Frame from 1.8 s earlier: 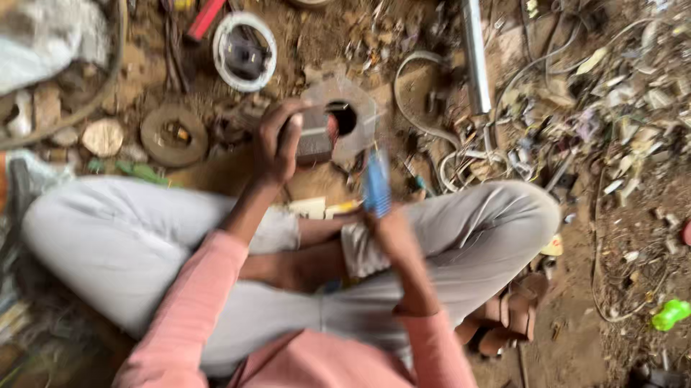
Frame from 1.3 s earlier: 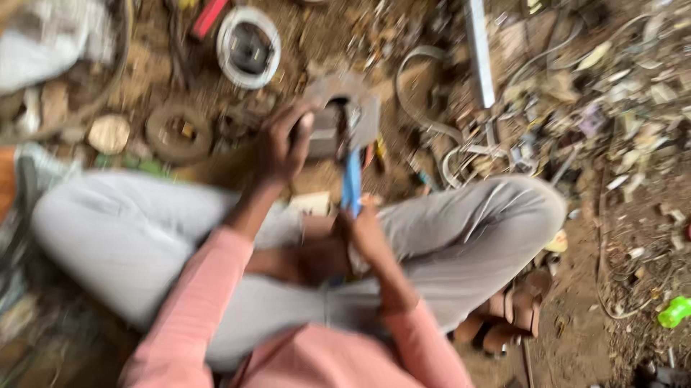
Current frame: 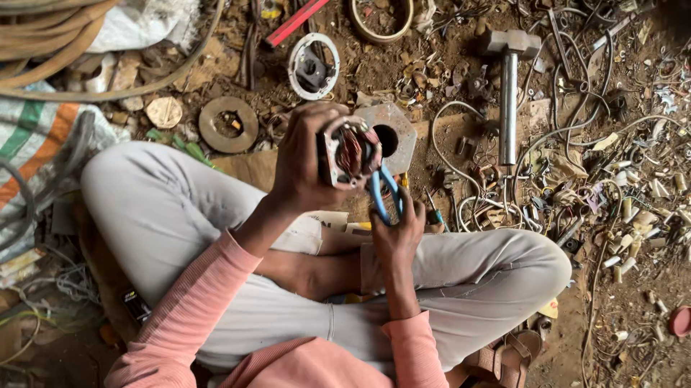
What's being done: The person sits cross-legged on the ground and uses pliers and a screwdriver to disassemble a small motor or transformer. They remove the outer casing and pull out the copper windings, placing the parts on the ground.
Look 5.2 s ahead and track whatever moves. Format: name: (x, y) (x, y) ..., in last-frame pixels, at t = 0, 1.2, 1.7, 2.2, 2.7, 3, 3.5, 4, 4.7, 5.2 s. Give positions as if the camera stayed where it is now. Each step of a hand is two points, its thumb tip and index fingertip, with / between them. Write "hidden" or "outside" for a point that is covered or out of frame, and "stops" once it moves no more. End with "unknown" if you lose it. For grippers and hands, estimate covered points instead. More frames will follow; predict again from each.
blue-handled pliers: (382, 189) (428, 189) (403, 186) (411, 180) (386, 160) (424, 170) (399, 170) (373, 156) (427, 187) (414, 171)
left hand: (369, 167)/(335, 116) (367, 178)/(351, 123) (368, 173)/(352, 126) (378, 189)/(347, 126) (372, 180)/(343, 130) (375, 178)/(342, 129) (371, 176)/(345, 128) (374, 173)/(342, 131) (371, 171)/(341, 128) (364, 168)/(339, 127)
right hand: (377, 212)/(403, 187) (433, 202)/(447, 179) (421, 163)/(423, 162) (438, 162)/(426, 159) (447, 172)/(417, 148) (472, 194)/(448, 185) (425, 189)/(409, 159) (389, 144)/(377, 135) (428, 169)/(414, 168) (466, 223)/(435, 183)

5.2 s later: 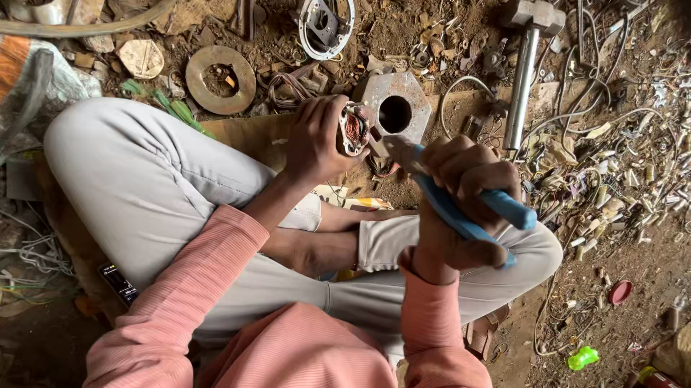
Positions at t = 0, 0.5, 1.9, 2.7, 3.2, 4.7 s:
blue-handled pliers: (437, 181) (489, 209) (519, 322) (431, 215) (412, 205) (401, 188)
small motor stator with copper windings: (352, 128) (356, 128) (353, 151) (314, 123) (233, 57) (388, 102)
left hand: (364, 147)/(344, 97) (370, 148)/(353, 95) (372, 172)/(349, 115) (283, 98)/(322, 93) (187, 47)/(259, 17) (384, 135)/(405, 71)
right hand: (493, 258)/(457, 196) (595, 264)/(557, 245) (525, 283)/(480, 247) (516, 226)/(485, 202) (466, 213)/(438, 190) (437, 182)/(413, 171)

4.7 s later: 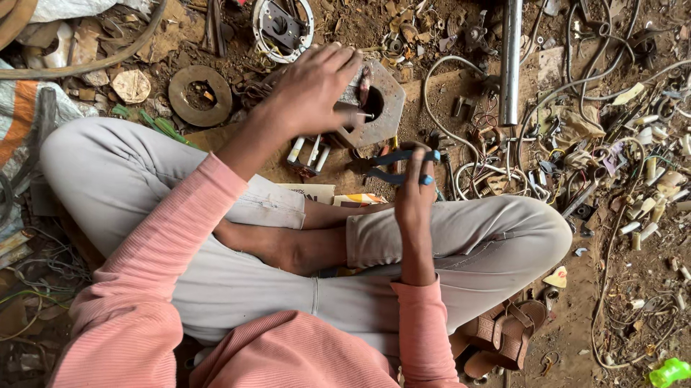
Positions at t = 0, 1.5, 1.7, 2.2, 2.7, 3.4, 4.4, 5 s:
blue-handled pliers: (389, 167) (300, 270) (354, 165) (406, 97) (457, 126) (353, 120) (361, 188) (363, 105)
small motor stator with copper windings: (351, 84) (335, 88) (337, 95) (356, 98) (363, 98) (320, 97) (324, 106) (330, 103)
left hand: (357, 117)/(357, 50) (343, 122)/(318, 60) (343, 127)/(319, 70) (359, 137)/(328, 71) (383, 128)/(356, 64) (344, 120)/(301, 72) (340, 125)/(303, 74) (342, 136)/(308, 70)
right hand: (420, 152)/(401, 149) (321, 267)/(331, 219) (353, 158)/(362, 145) (388, 122)/(391, 127) (448, 122)/(426, 137) (354, 145)/(376, 135) (363, 163)/(370, 153) (374, 139)/(387, 138)

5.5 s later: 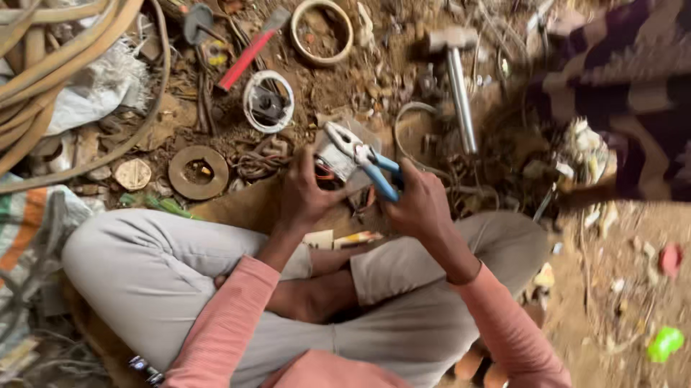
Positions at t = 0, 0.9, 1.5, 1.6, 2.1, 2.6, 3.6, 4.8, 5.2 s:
blue-handled pliers: (367, 160) (414, 147) (416, 218) (409, 282) (406, 233) (404, 164) (412, 183) (540, 216) (385, 182)
left hand: (356, 185)/(315, 147) (347, 191)/(311, 149) (347, 192)/(310, 153) (345, 196)/(312, 157) (344, 195)/(313, 164) (332, 192)/(331, 128) (342, 188)/(331, 137) (340, 193)/(335, 140) (337, 192)/(332, 139)
right hand: (373, 197)/(390, 187) (397, 183)/(411, 177) (413, 222)/(416, 186) (396, 227)/(402, 221) (400, 247)/(401, 214) (396, 208)/(388, 207) (392, 224)/(396, 232) (467, 225)/(474, 222) (372, 225)/(380, 233)

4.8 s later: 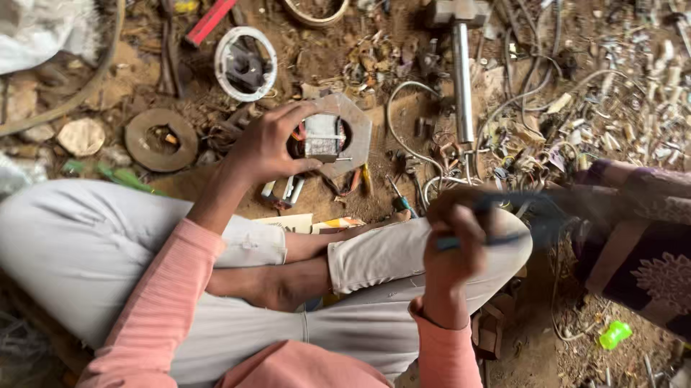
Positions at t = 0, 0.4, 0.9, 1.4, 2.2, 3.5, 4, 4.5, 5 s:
blue-handled pliers: (524, 216) (366, 162) (367, 151) (384, 153) (400, 122) (381, 131) (408, 136) (441, 166) (424, 170)
small motor stator with copper windings: (321, 138) (316, 138) (319, 131) (308, 116) (319, 139) (332, 142) (325, 136) (327, 129) (323, 131)
left hand: (315, 170)/(315, 110) (312, 169)/(312, 109) (301, 136)/(314, 89) (331, 147)/(299, 89) (336, 168)/(320, 106) (344, 165)/(324, 105) (334, 164)/(318, 101) (333, 154)/(316, 94) (327, 155)/(317, 95)
right hand: (446, 218)/(455, 215) (347, 207)/(356, 215) (347, 184)/(346, 189) (374, 183)/(397, 166) (418, 117)/(427, 104) (408, 138)/(392, 131) (457, 142)/(424, 142) (475, 158)/(440, 159) (468, 168)/(440, 181)

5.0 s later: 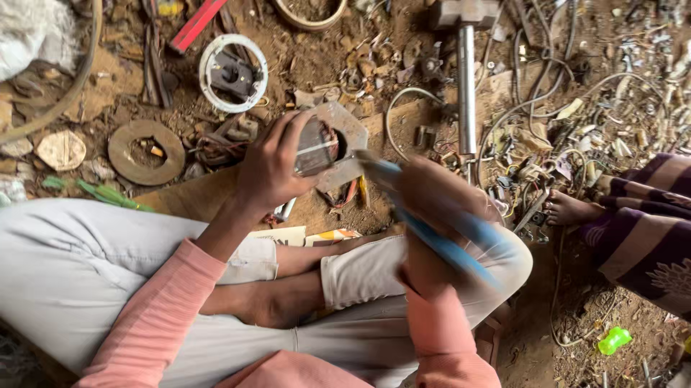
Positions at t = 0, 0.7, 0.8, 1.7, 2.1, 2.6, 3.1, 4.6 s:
blue-handled pliers: (421, 205) (376, 187) (376, 182) (382, 185) (352, 167) (415, 175) (463, 227) (436, 275)
small motor stator with copper windings: (315, 147) (306, 158) (306, 159) (306, 157) (307, 162) (317, 161) (310, 157) (309, 160)
left hand: (321, 171)/(307, 109) (321, 184)/(300, 118) (317, 200)/(304, 117) (316, 184)/(307, 118) (309, 189)/(314, 126) (324, 202)/(306, 130) (328, 175)/(307, 120) (320, 175)/(298, 117)
right hand: (469, 206)/(439, 215) (418, 194)/(386, 174) (432, 173)/(393, 172) (422, 187)/(389, 168) (340, 164)/(340, 162) (486, 166)/(446, 159) (512, 235)/(458, 202) (425, 229)/(398, 203)

